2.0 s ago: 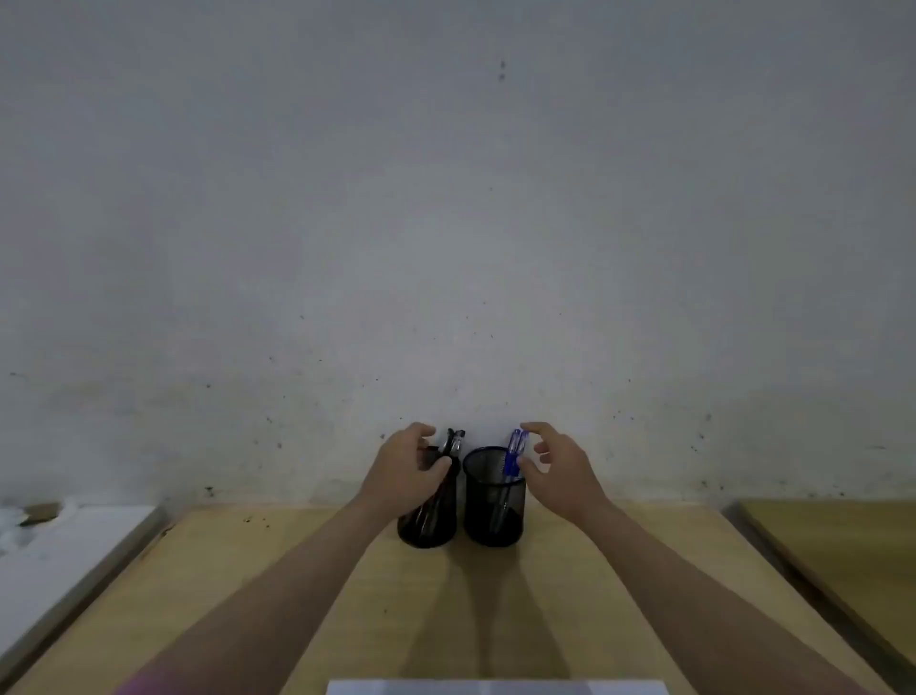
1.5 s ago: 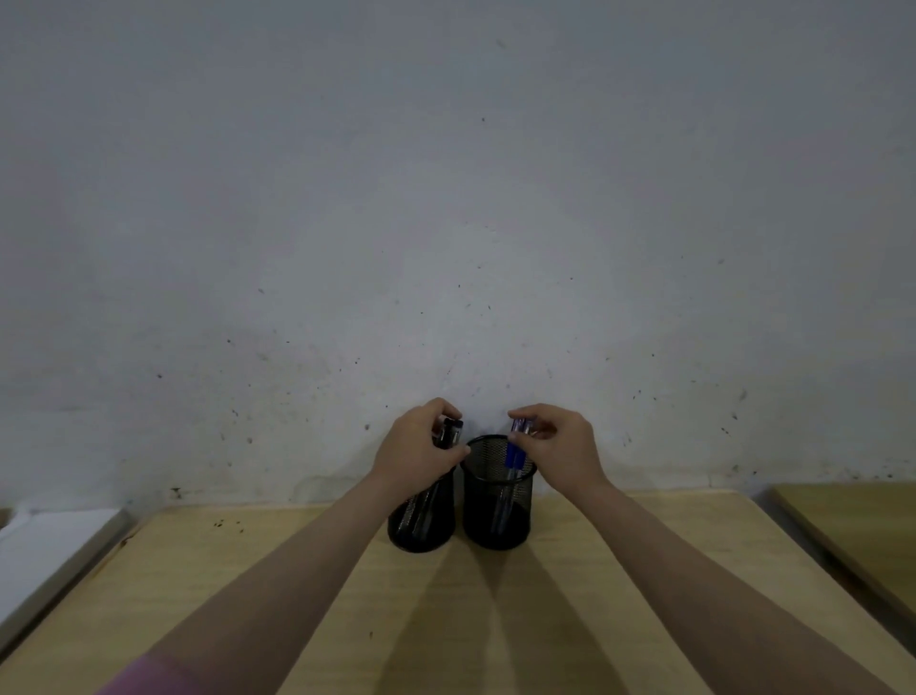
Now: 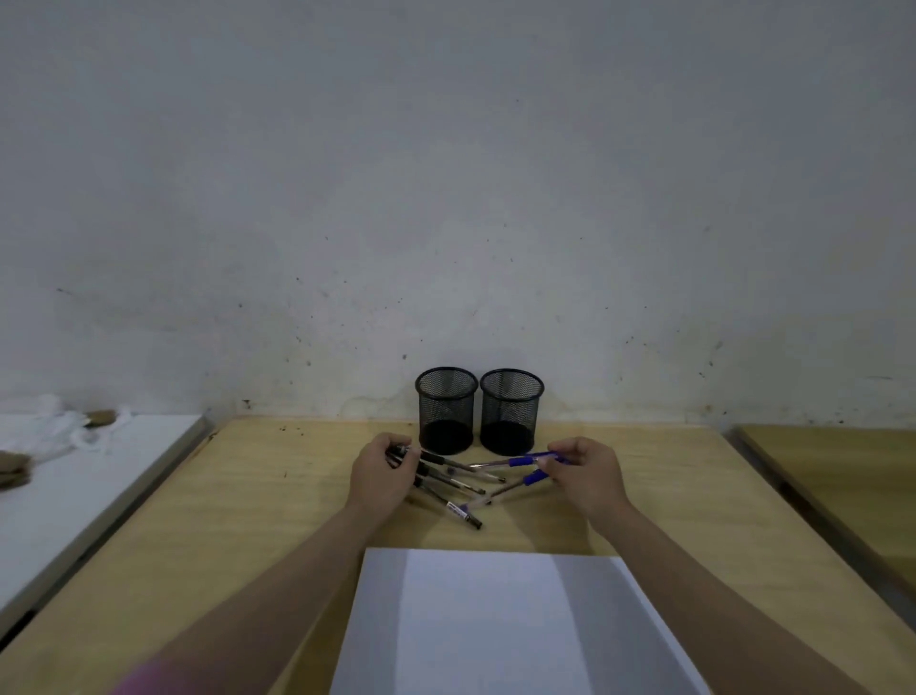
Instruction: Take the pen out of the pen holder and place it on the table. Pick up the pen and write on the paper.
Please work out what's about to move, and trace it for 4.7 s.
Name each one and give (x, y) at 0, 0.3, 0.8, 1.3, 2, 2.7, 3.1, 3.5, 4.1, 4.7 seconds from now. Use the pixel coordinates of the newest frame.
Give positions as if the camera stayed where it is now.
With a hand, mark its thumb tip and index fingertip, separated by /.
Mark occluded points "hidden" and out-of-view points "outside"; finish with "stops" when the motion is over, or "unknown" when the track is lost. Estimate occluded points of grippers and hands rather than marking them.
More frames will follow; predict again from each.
black gel pen: (444, 500) (439, 524) (414, 512) (427, 507) (487, 498) (529, 487) (510, 495) (458, 511) (447, 519) (440, 520)
black and clear pen cap: hidden hidden (376, 502) (383, 521) (409, 525) (364, 510) (371, 522) (364, 519) stops
left hand: (413, 446)/(409, 440) (416, 457)/(397, 444) (381, 553)/(389, 507) (371, 586)/(370, 514) (405, 529)/(411, 502) (362, 514)/(359, 500) (363, 515)/(357, 486) (360, 613)/(372, 570) (360, 613)/(364, 568) (352, 629)/(367, 560)
right hand: (538, 463)/(546, 454) (539, 460)/(547, 453) (455, 523)/(458, 513) (456, 505)/(455, 504) (447, 506)/(440, 500) (488, 490)/(483, 490) (455, 502)/(458, 499) (391, 512)/(414, 524) (395, 522)/(405, 534) (389, 525)/(402, 536)

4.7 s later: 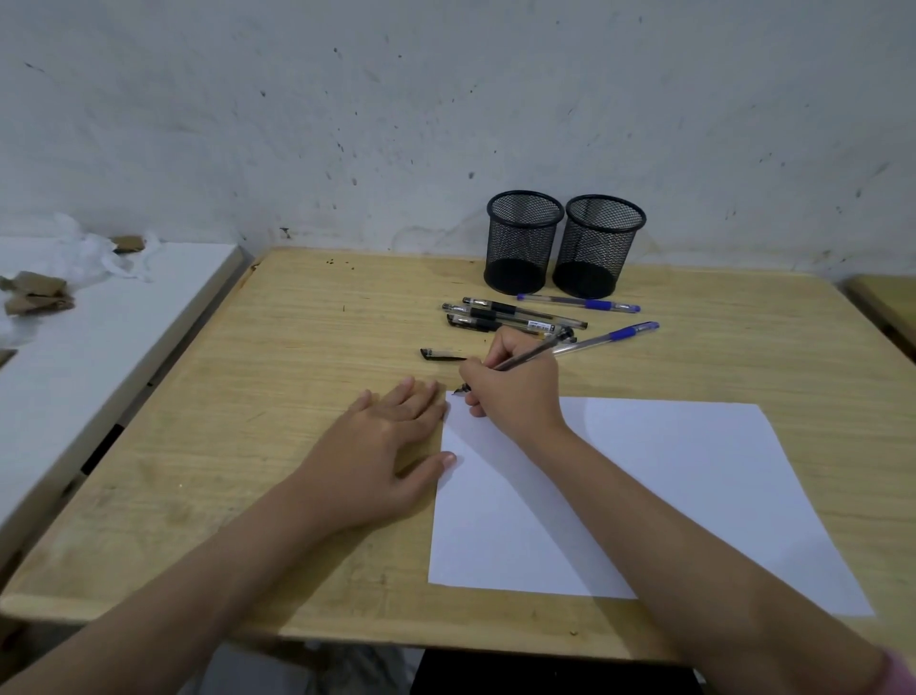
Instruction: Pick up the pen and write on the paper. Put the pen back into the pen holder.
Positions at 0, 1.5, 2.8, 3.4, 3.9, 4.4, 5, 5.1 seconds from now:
black gel pen: (515, 361) (522, 362) (528, 360) (562, 329) (664, 339) outside outside outside
black and clear pen cap: (441, 354) (441, 354) (441, 354) (443, 355) (563, 347) (828, 425) outside outside
left hand: (449, 457)/(450, 394) (450, 457)/(449, 397) (449, 457)/(450, 394) (434, 346)/(441, 327) (550, 357)/(559, 342) (800, 428)/(836, 419) outside outside
right hand: (470, 362)/(491, 372) (479, 360)/(499, 374) (490, 363)/(510, 373) (508, 325)/(525, 319) (638, 333)/(633, 338) (914, 415)/outside outside outside

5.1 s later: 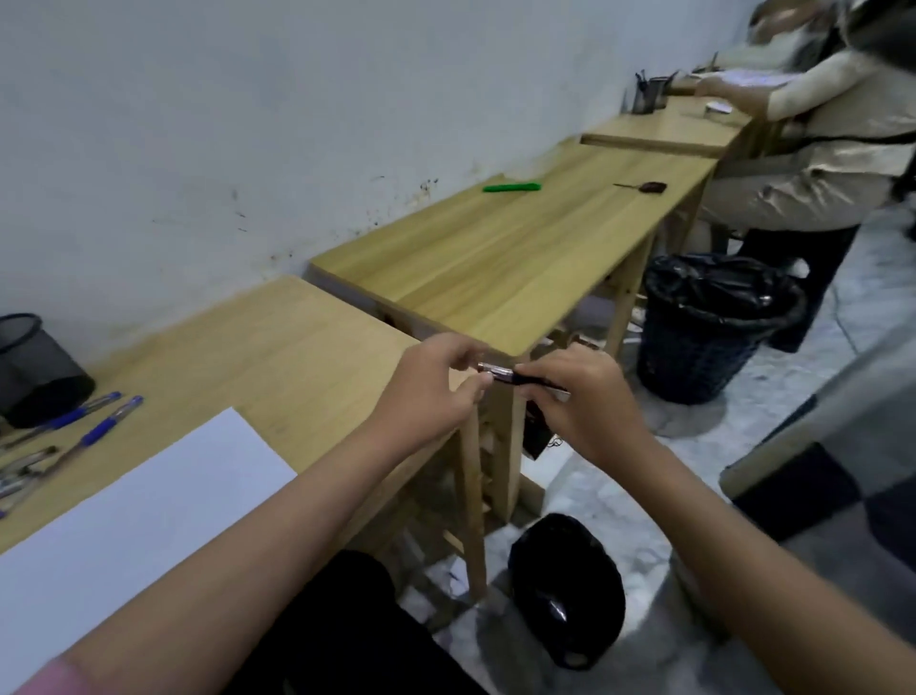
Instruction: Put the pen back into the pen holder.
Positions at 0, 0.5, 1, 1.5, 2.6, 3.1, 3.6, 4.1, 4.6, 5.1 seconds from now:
black gel pen: (522, 378) (590, 533) hidden hidden hidden hidden hidden hidden hidden hidden
left hand: (492, 372)/(491, 349) (470, 400)/(475, 366) (455, 389)/(458, 346) outside outside outside outside outside outside outside
right hand: (521, 390)/(516, 375) (572, 460)/(576, 432) (504, 362)/(509, 342) (107, 432)/(103, 407) outside outside outside outside outside outside

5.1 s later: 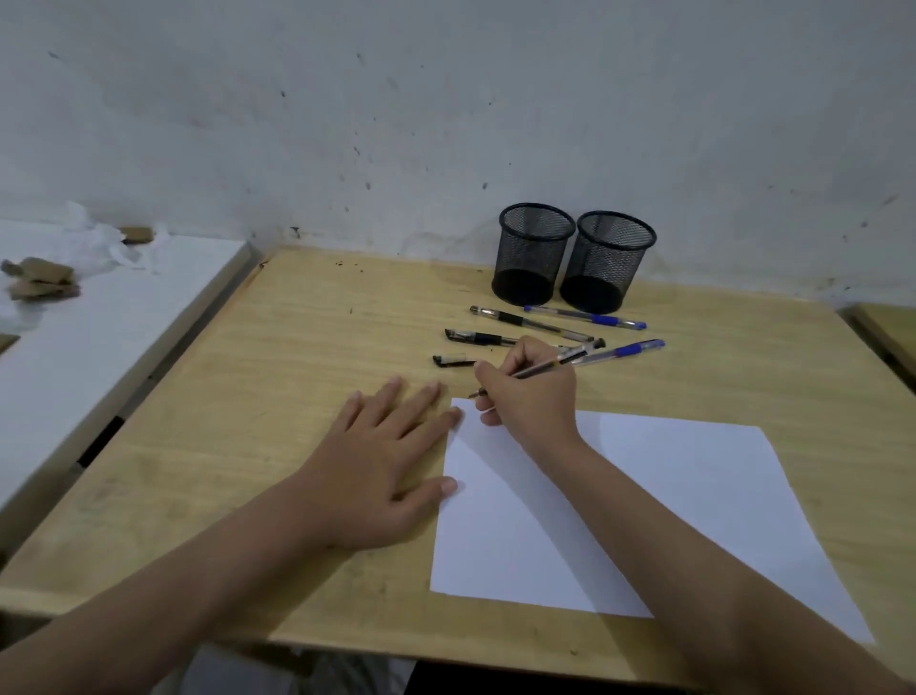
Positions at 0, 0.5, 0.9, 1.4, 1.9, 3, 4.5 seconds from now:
black gel pen: (538, 368) (521, 366) (515, 370) (526, 367) (530, 367) (547, 361) (643, 334)
black and clear pen cap: (454, 361) (454, 361) (454, 361) (454, 361) (454, 361) (454, 361) (537, 342)
left hand: (451, 479)/(458, 397) (452, 478)/(453, 400) (455, 478)/(453, 401) (454, 478)/(454, 399) (455, 477)/(455, 399) (456, 478)/(454, 397) (522, 351)/(533, 338)
right hand: (480, 363)/(501, 377) (477, 371)/(494, 383) (478, 376)/(497, 382) (482, 374)/(499, 381) (485, 373)/(507, 384) (496, 373)/(514, 382) (593, 310)/(568, 320)

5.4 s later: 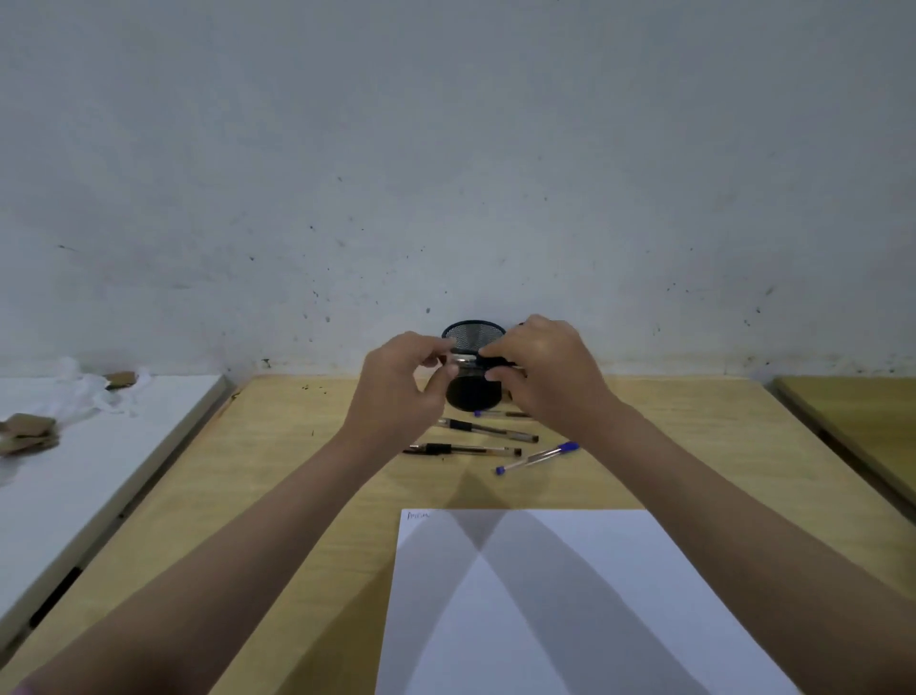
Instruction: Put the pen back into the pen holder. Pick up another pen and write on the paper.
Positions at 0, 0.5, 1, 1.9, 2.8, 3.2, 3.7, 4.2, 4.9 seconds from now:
black gel pen: (494, 363) (497, 297) (485, 349) stops
black gel pen: (461, 450) (461, 450) (461, 450) (432, 449) (527, 453) (540, 458) (599, 425) (567, 453) (509, 476)
black and clear pen cap: hidden hidden hidden (394, 465) (458, 464) (460, 450) (385, 455) (417, 474) (417, 474)
left hand: (454, 367)/(455, 340) (483, 345)/(451, 337) (471, 361)/(440, 330) (404, 468)/(398, 435) (454, 479)/(456, 466) (464, 467)/(474, 453) (393, 464)/(393, 454) (410, 473)/(407, 448) (405, 576)/(415, 503)
right hand: (493, 374)/(485, 353) (488, 284)/(513, 240) (489, 348)/(496, 343) (450, 440)/(440, 440) (476, 449)/(470, 453) (495, 443)/(488, 445) (553, 415)/(547, 424) (501, 464)/(512, 459) (456, 485)/(472, 491)

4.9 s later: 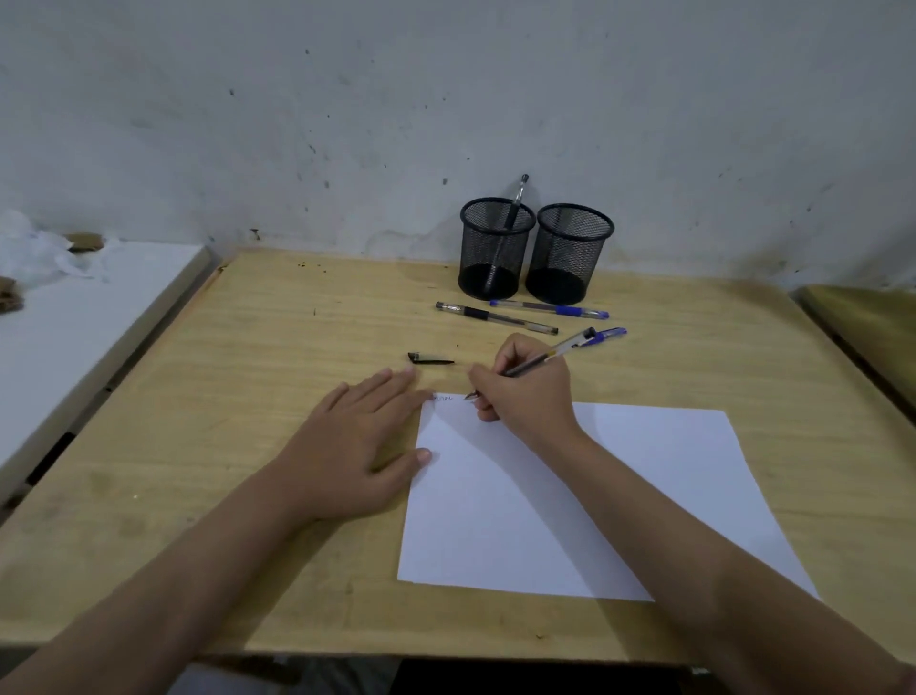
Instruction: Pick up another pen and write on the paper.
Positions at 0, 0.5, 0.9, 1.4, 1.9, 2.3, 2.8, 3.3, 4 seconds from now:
black gel pen: (532, 363) (534, 360) (534, 360) (540, 360) (542, 361) (544, 361) (554, 357) (556, 359) (575, 350)
right hand: (476, 369)/(495, 375) (481, 363)/(501, 373) (482, 365)/(501, 374) (491, 367)/(508, 376) (493, 366)/(513, 376) (497, 365)/(515, 374) (503, 369)/(521, 373) (507, 369)/(528, 374) (494, 337)/(525, 348)

